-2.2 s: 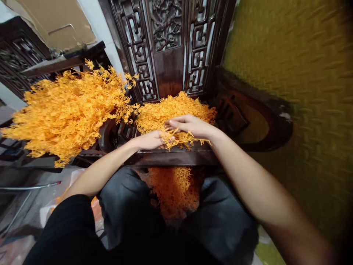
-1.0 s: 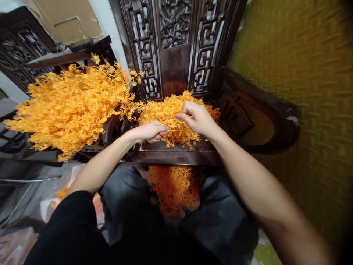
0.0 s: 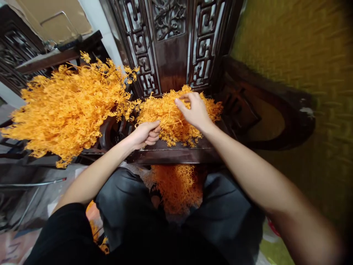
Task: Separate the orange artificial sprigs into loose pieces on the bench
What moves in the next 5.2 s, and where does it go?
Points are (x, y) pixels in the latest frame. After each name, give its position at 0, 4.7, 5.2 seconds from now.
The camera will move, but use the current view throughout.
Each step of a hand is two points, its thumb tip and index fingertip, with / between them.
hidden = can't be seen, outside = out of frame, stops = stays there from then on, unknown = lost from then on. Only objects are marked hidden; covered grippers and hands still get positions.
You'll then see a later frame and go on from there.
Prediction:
left hand: (160, 121)/(154, 131) (149, 167)/(150, 158) (153, 165)/(154, 156)

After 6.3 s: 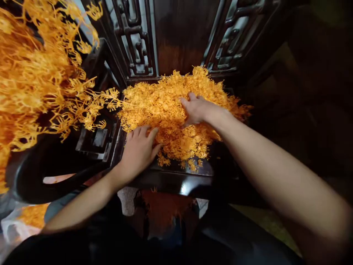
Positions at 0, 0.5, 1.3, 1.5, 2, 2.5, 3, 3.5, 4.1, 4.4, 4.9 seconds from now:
orange artificial sprig: hidden hidden hidden hidden hidden hidden hidden hidden (131, 164) (130, 169) (132, 173)
left hand: (162, 145)/(159, 131) (155, 125)/(159, 111) (142, 140)/(143, 133) (134, 140)/(134, 133) (126, 125)/(129, 116) unknown
right hand: (175, 124)/(175, 101) (186, 120)/(183, 105) (196, 113)/(194, 96) (204, 107)/(196, 98) unknown

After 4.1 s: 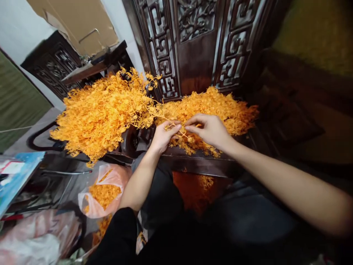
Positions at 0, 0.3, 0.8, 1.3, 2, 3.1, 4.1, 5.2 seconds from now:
orange artificial sprig: (178, 127) (179, 126) (180, 127) (181, 129) (176, 128) (179, 128) (184, 130) (185, 133)
left hand: (183, 124)/(180, 122) (183, 125)/(177, 120) (189, 127)/(181, 129) (184, 126)/(181, 127) (180, 119)/(176, 121) (181, 119)/(183, 116) (183, 124)/(184, 126) (193, 141)/(193, 142)
right hand: (185, 128)/(184, 126) (185, 129)/(185, 128) (184, 127)/(185, 129) (216, 103)/(213, 97) (187, 160)/(195, 158) (173, 130)/(183, 137) (185, 119)/(188, 106) (188, 129)/(187, 126)

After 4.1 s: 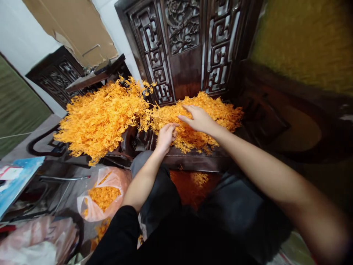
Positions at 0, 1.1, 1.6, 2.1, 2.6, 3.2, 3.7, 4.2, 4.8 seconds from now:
orange artificial sprig: (176, 130) (178, 131) (174, 140) (179, 141) (166, 154) (177, 135) (172, 138) (172, 141) (172, 145)
left hand: (176, 123)/(177, 126) (184, 137)/(184, 138) (185, 136)/(179, 142) (178, 128)/(178, 136) (173, 126)/(172, 134) (175, 126)/(168, 130) (166, 123)/(160, 128) (167, 119)/(165, 127) (178, 128)/(175, 124)
right hand: (178, 119)/(180, 108) (180, 128)/(180, 126) (187, 127)/(182, 129) (180, 118)/(176, 116) (203, 108)/(200, 106) (181, 127)/(180, 127) (199, 108)/(198, 106) (169, 141)/(166, 126) (172, 125)/(174, 125)

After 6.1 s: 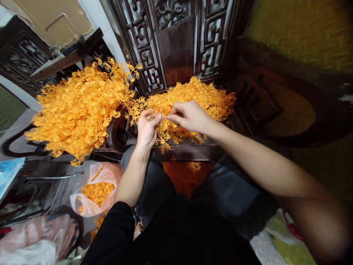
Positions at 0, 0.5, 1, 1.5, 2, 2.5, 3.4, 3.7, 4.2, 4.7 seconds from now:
orange artificial sprig: (164, 130) (166, 124) (163, 125) (164, 131) (164, 132) (159, 126) (172, 136) (175, 125) (197, 91) (174, 98)
left hand: (164, 114)/(153, 112) (161, 109)/(150, 111) (155, 108)/(147, 113) (163, 112)/(154, 116) (163, 113)/(155, 117) (154, 109)/(147, 115) (158, 115)/(159, 113) (167, 121)/(167, 122) (143, 108)/(147, 116) (163, 113)/(166, 113)
right hand: (166, 117)/(171, 119) (170, 109)/(173, 114) (163, 122)/(166, 122) (156, 120)/(171, 129) (156, 125)/(175, 128) (164, 155)/(171, 162) (165, 123)/(172, 123) (167, 120)/(175, 118) (179, 100)/(178, 92) (161, 132)/(153, 106)

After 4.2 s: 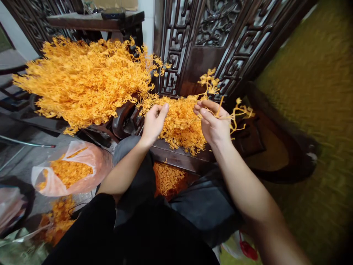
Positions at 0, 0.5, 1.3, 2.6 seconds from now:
orange artificial sprig: (220, 107) (200, 105) (195, 142) (175, 142)
left hand: (167, 103)/(165, 111) (185, 114)/(184, 115) (199, 128)/(189, 132) (182, 126)/(172, 127)
right hand: (202, 108)/(201, 101) (173, 130)/(176, 104) (215, 97)/(206, 104) (222, 97)/(221, 108)

